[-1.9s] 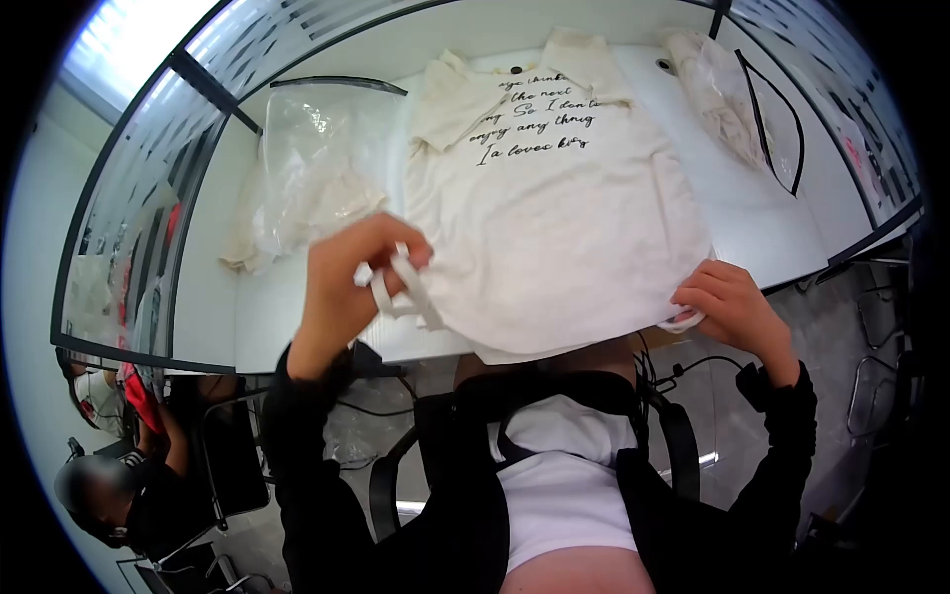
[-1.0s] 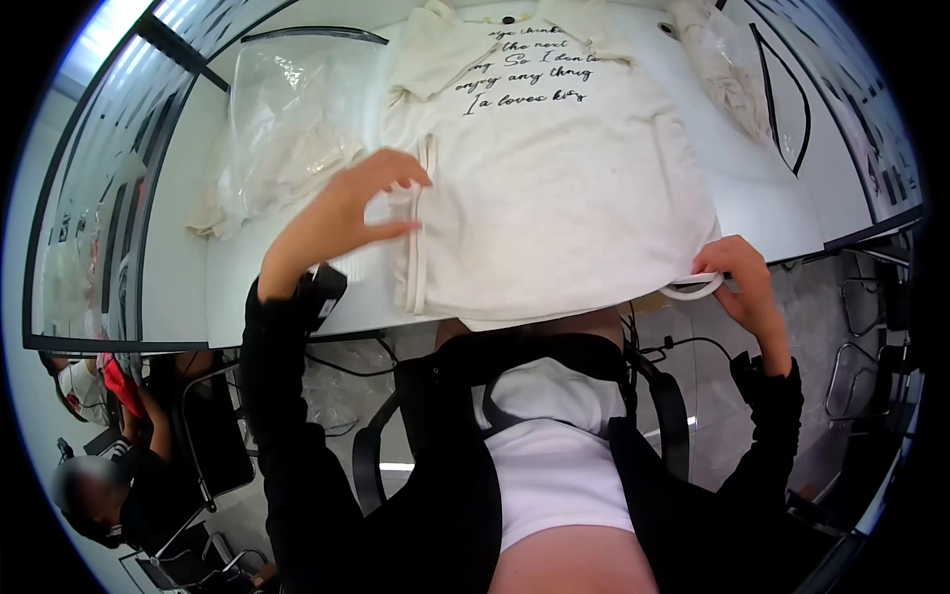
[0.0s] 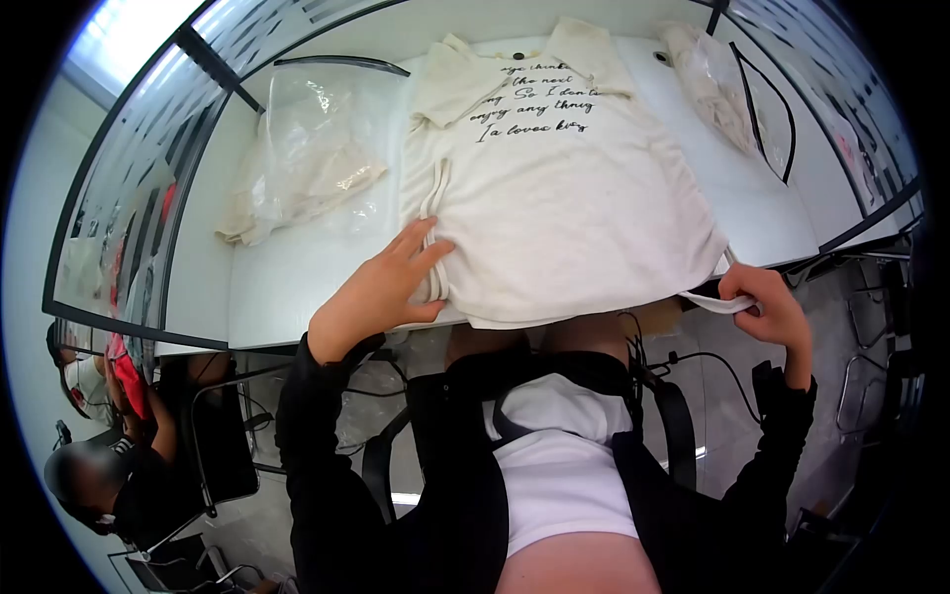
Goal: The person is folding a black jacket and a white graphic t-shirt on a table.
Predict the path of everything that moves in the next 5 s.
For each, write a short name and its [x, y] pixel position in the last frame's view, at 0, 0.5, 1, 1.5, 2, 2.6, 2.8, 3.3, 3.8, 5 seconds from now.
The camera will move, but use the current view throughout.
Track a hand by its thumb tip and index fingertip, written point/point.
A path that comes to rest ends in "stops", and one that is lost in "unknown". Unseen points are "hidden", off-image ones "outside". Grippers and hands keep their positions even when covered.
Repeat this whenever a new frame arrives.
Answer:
right hand: [740, 313]/[732, 302] [753, 360]/[742, 369] [705, 166]/[716, 132] [713, 287]/[711, 256] [715, 275]/[712, 247] [713, 252]/[713, 211] [712, 241]/[707, 209] [743, 247]/[747, 227] [729, 259]/[733, 239] [738, 242]/[723, 214]

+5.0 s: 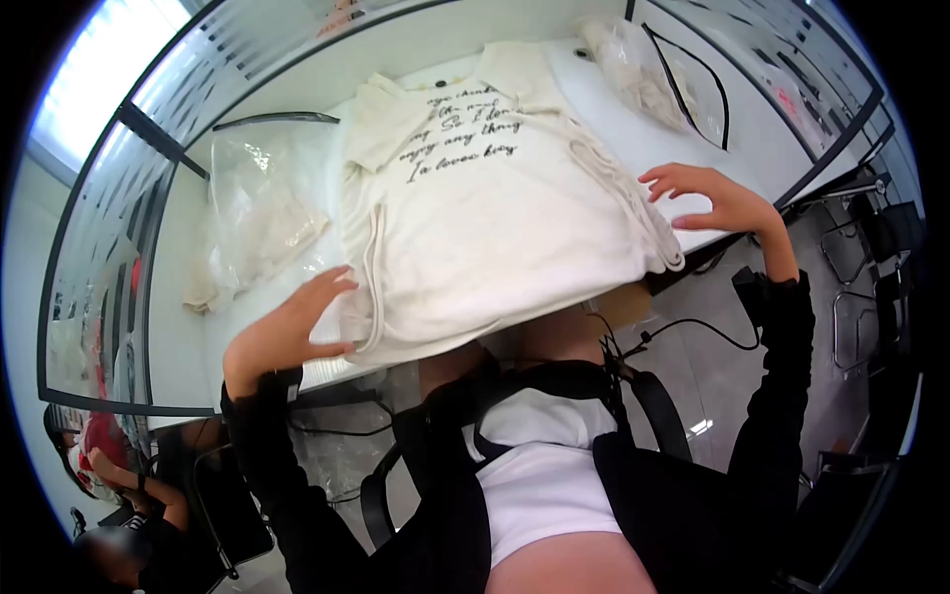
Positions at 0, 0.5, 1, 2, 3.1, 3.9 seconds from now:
white graphic t-shirt: [487, 205] [487, 205] [490, 209] [477, 223] [493, 212] [442, 139]
left hand: [350, 342]/[354, 283] [332, 156]/[331, 135] [348, 119]/[336, 103] [333, 109]/[332, 103] [340, 102]/[341, 94] [276, 62]/[287, 26]
right hand: [678, 224]/[657, 200] [577, 78]/[577, 78] [536, 55]/[530, 44] [537, 52]/[541, 46] [542, 44]/[541, 35] outside

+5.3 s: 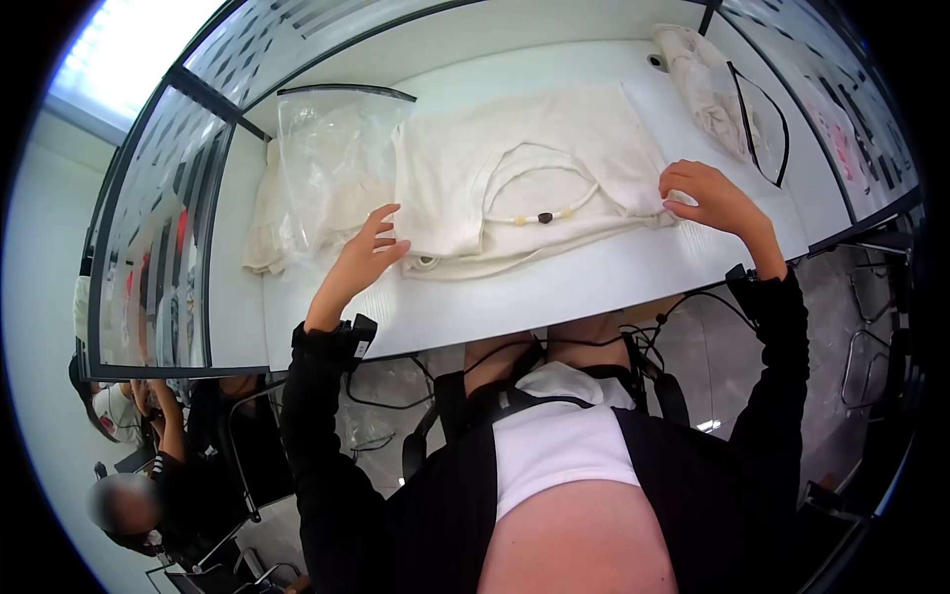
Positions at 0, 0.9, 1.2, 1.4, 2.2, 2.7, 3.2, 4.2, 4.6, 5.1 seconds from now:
white graphic t-shirt: [531, 181] [542, 172] [556, 165] [601, 157] [602, 155] [568, 235] [556, 266] [550, 218] stops
clear bag with black zip strip: [338, 171] [338, 171] [338, 171] [338, 171] [338, 171] [338, 171] [338, 171] [338, 171] [338, 171] [362, 142]
left hand: [406, 243]/[398, 208] [426, 203]/[430, 182] [450, 149]/[453, 117] [590, 124]/[585, 81] [570, 257]/[596, 201] [510, 360]/[550, 300] [501, 323]/[524, 293] [435, 224]/[432, 219] [378, 219]/[360, 165] [372, 212]/[372, 190]
right hand: [673, 207]/[674, 198] [622, 134]/[618, 137] [624, 127]/[618, 132] [634, 110]/[621, 118] [635, 167]/[625, 156] [661, 244]/[618, 231] [647, 295]/[610, 270] [588, 174]/[583, 178] [594, 177]/[584, 177] [597, 180]/[587, 180]

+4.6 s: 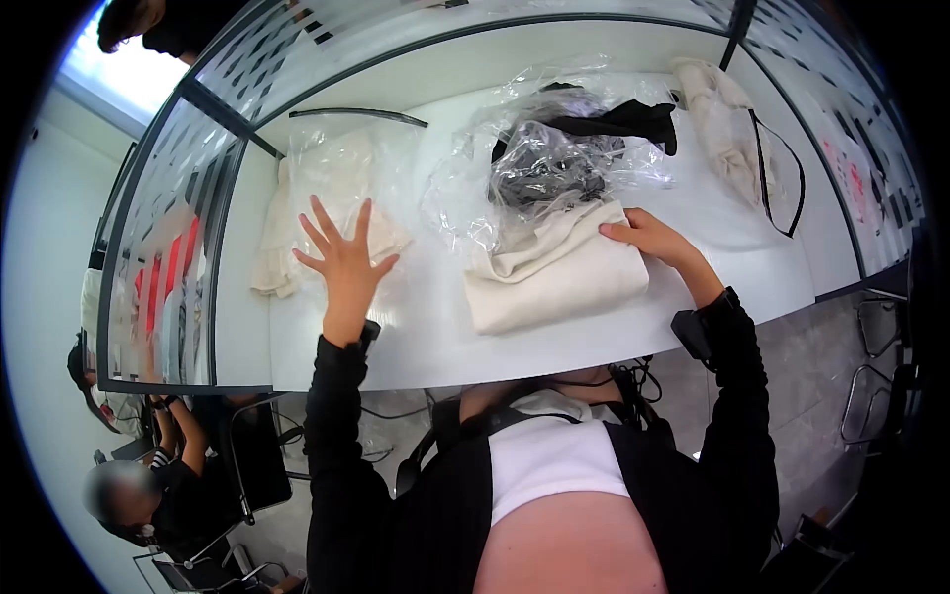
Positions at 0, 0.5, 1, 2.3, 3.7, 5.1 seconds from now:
clear bag with black zip strip: [353, 178] [370, 176] [355, 200] hidden hidden hidden
black jacket: [564, 146] [564, 146] [564, 146] [564, 146] [569, 148] [549, 158]
crinkled clear plastic bag: [527, 163] [527, 163] [527, 163] [527, 163] [538, 165] [510, 215]
left hand: [383, 255]/[366, 202] [378, 247]/[379, 225] [266, 245]/[262, 230] [520, 328]/[501, 253] [437, 170]/[446, 164] [452, 225]/[472, 198]
right hand: [601, 229]/[592, 224] [604, 231]/[595, 227] [608, 236]/[600, 229] [613, 262]/[593, 223] [621, 206]/[613, 210] [507, 186]/[490, 171]

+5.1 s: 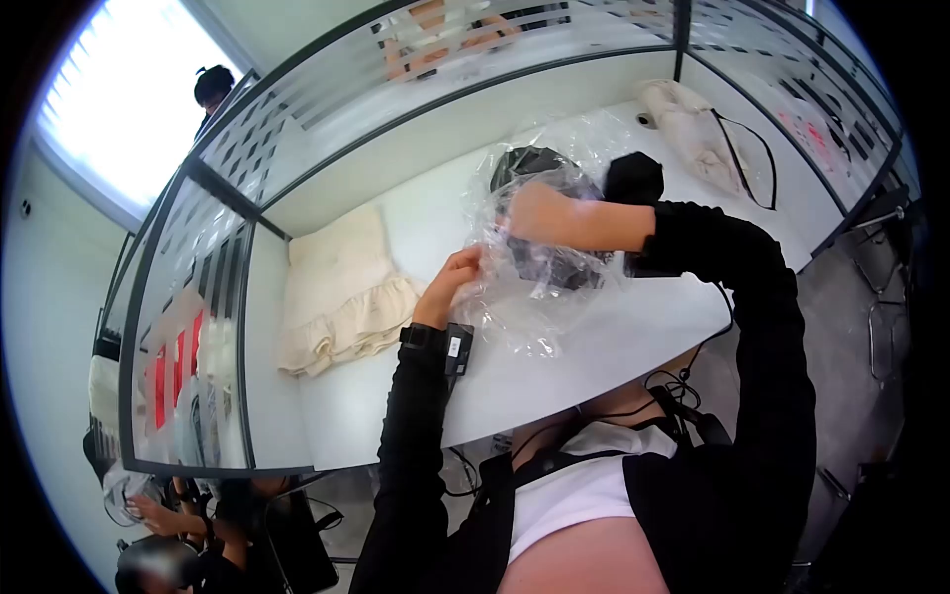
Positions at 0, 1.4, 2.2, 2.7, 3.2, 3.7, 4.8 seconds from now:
black jacket: [552, 200] [510, 234] [526, 183] [521, 188] [521, 192] [523, 191] [558, 198]
crinkled clear plastic bag: [537, 252] [418, 241] [367, 201] [418, 173] [418, 173] [418, 173] [290, 294]
left hand: [479, 277]/[492, 249] [316, 270]/[329, 249] [323, 275]/[324, 263] [449, 269]/[454, 268] [672, 445]/[731, 320] [577, 446]/[595, 435] [300, 364]/[311, 347]
right hand: [521, 232]/[504, 222] [595, 198]/[588, 192] [613, 175]/[611, 143] [602, 221]/[586, 191] [602, 218]/[595, 196] [603, 217]/[596, 196] [647, 168]/[634, 150]

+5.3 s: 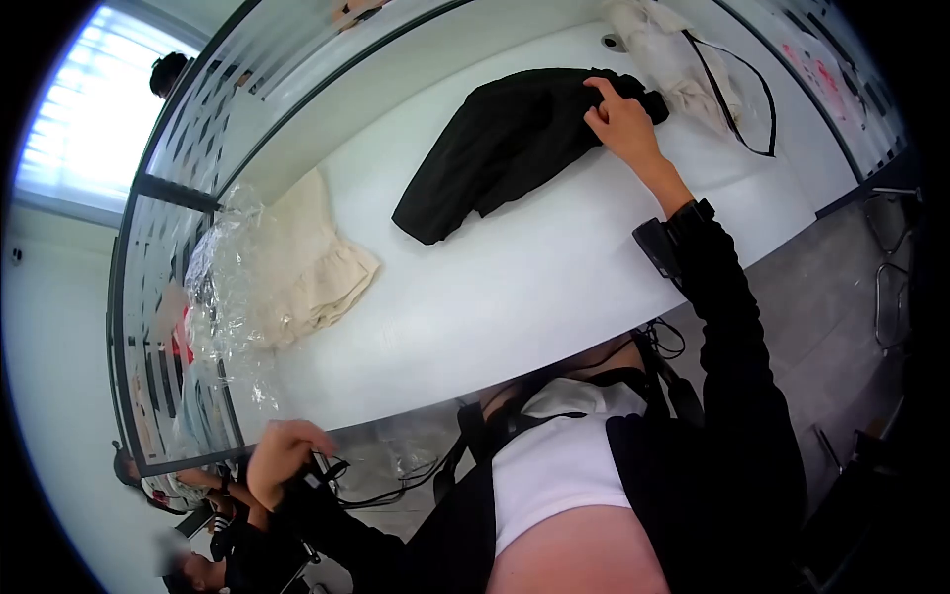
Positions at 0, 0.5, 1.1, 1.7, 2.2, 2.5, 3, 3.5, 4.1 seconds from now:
black jacket: [508, 143] [514, 136] [504, 132] [508, 165] [470, 153] [498, 192] [504, 186] stops
left hand: [312, 444]/[331, 448] [411, 259]/[421, 245] [512, 190]/[504, 168] [528, 206]/[541, 165] [264, 177]/[244, 135] [230, 208]/[229, 181] [438, 184]/[428, 149] [451, 191]/[426, 155] [372, 165]/[354, 147]
right hand: [593, 109]/[589, 84] [603, 116]/[621, 77] [588, 107]/[590, 104] [571, 125]/[583, 68] [596, 116]/[591, 78] [612, 104]/[607, 86] [598, 120]/[606, 97] [563, 147]/[558, 137] [584, 148]/[577, 126]

